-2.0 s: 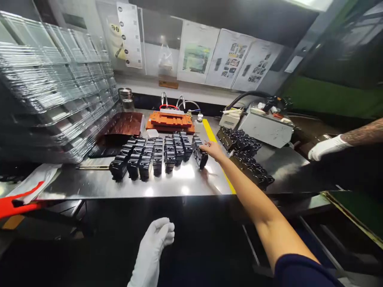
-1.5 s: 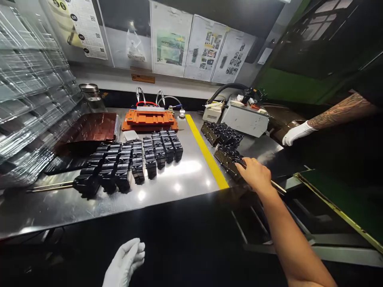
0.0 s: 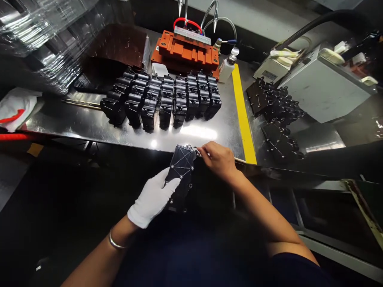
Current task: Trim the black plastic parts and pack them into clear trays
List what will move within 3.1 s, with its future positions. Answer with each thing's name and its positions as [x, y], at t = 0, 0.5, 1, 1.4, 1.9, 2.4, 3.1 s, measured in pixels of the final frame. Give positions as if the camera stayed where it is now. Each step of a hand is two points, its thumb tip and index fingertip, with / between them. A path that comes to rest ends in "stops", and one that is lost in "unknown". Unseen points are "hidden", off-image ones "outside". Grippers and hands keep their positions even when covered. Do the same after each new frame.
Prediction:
black plastic housing: [181, 177] [181, 177] [181, 176] [181, 177] [181, 176] [181, 176] [189, 199]
slim metal trimming knife: [214, 156] [219, 168] [221, 170] [220, 165] [220, 170] [219, 175] [221, 179]
left hand: [179, 178]/[182, 171] [180, 178]/[181, 172] [180, 178]/[181, 174] [180, 178]/[181, 173] [180, 178]/[181, 173] [180, 177]/[181, 173] [178, 211]/[182, 211]
right hand: [198, 149]/[203, 155] [200, 163]/[202, 167] [199, 167]/[203, 172] [197, 165]/[204, 168] [199, 166]/[203, 170] [200, 170]/[203, 175] [203, 185]/[201, 179]

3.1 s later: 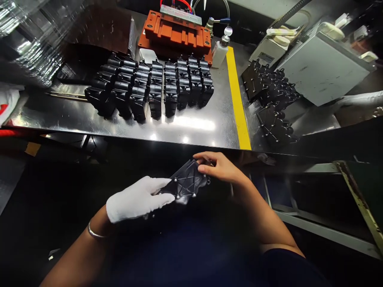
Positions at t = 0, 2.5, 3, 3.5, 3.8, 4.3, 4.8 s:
black plastic housing: [183, 183] [154, 187] [151, 178] [148, 169] [147, 159] [124, 176] [115, 163]
slim metal trimming knife: [214, 164] [188, 185] [195, 174] [204, 181] [183, 183] [181, 181] [187, 185]
left hand: [173, 195]/[177, 195] [143, 189]/[141, 182] unknown
right hand: [196, 170]/[195, 165] [180, 184]/[178, 185] [189, 171]/[187, 176] [181, 189]/[182, 168] [167, 183]/[173, 167] [175, 177]/[173, 178] [181, 186]/[178, 184]

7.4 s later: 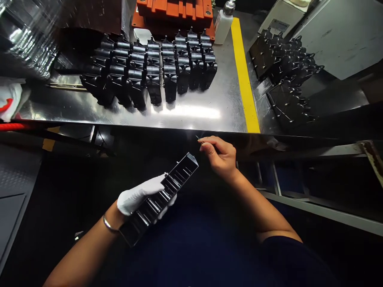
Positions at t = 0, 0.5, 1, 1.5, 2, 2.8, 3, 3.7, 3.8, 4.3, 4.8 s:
black plastic housing: [159, 199] [168, 188] [171, 167] [175, 177] [177, 177] [176, 191] [177, 189] [171, 185] [170, 184] [171, 187] [178, 176]
slim metal trimming knife: [208, 146] [211, 164] [211, 163] [215, 170] [215, 171] [201, 179] [209, 180] [207, 170] [204, 170] [206, 170] [196, 174]
left hand: [163, 184]/[177, 186] [175, 189]/[177, 174] [179, 181]/[165, 159] [179, 194]/[170, 166] [181, 193]/[170, 168] [171, 196]/[177, 187] [171, 194]/[175, 181] [171, 182]/[173, 177] [171, 180]/[173, 178] [173, 179]/[177, 180] [178, 182]/[177, 170]
right hand: [201, 148]/[196, 150] [190, 159]/[196, 171] [193, 171]/[198, 165] [188, 194]/[208, 181] [189, 190]/[209, 184] [198, 182]/[212, 190] [200, 195]/[220, 196] [184, 202]/[201, 181] [183, 199]/[201, 180] [184, 195]/[202, 183] [184, 186]/[186, 175]

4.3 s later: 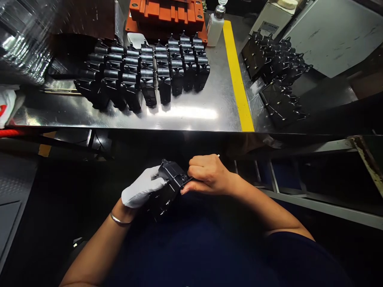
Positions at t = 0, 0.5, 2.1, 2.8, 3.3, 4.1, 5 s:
black plastic housing: [168, 187] [174, 177] [156, 176] [157, 172] [146, 172] [158, 177] [159, 175]
slim metal trimming knife: [201, 170] [192, 174] [195, 153] [194, 168] [187, 180] [193, 177] [189, 171]
left hand: [170, 180]/[174, 180] [175, 182]/[174, 170] [150, 171]/[153, 158] [151, 170]/[156, 157] [142, 171]/[139, 172] [158, 171]/[164, 167] [157, 169]/[162, 162]
right hand: [179, 195]/[198, 182] [181, 186]/[183, 176] [192, 152]/[194, 159] [185, 169]/[188, 169] [184, 186]/[181, 186] [178, 192]/[194, 185] [185, 176]/[187, 175]

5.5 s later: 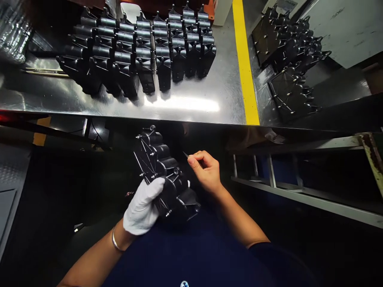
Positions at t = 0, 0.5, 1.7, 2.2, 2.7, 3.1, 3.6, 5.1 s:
black plastic housing: [165, 175] [154, 164] [160, 167] [162, 172] [172, 173] [147, 152] [160, 159] [168, 171]
slim metal trimming knife: [193, 160] [196, 172] [195, 169] [201, 167] [222, 155] [200, 166] [206, 155] [216, 154]
left hand: [166, 171]/[167, 167] [154, 161]/[161, 158] [157, 160]/[167, 157] [152, 157]/[171, 159] unknown
right hand: [190, 159]/[191, 163] [194, 172]/[189, 180] [179, 184]/[191, 176] [198, 171]/[192, 174] [202, 166]/[199, 145] [184, 165]/[180, 156] [193, 153]/[191, 155] [191, 166]/[202, 164]

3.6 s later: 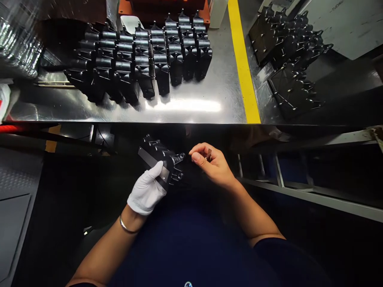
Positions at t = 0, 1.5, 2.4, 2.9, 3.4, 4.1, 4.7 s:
black plastic housing: [160, 162] [169, 173] [165, 167] [159, 166] [166, 169] [162, 169] [160, 169]
slim metal trimming knife: [205, 156] [214, 155] [214, 164] [189, 164] [197, 168] stops
right hand: [192, 155]/[190, 157] [190, 167]/[202, 166] [202, 170]/[204, 182] [184, 163]/[182, 174] [192, 169]/[187, 173] [191, 174]/[188, 175] [189, 169]/[185, 171]

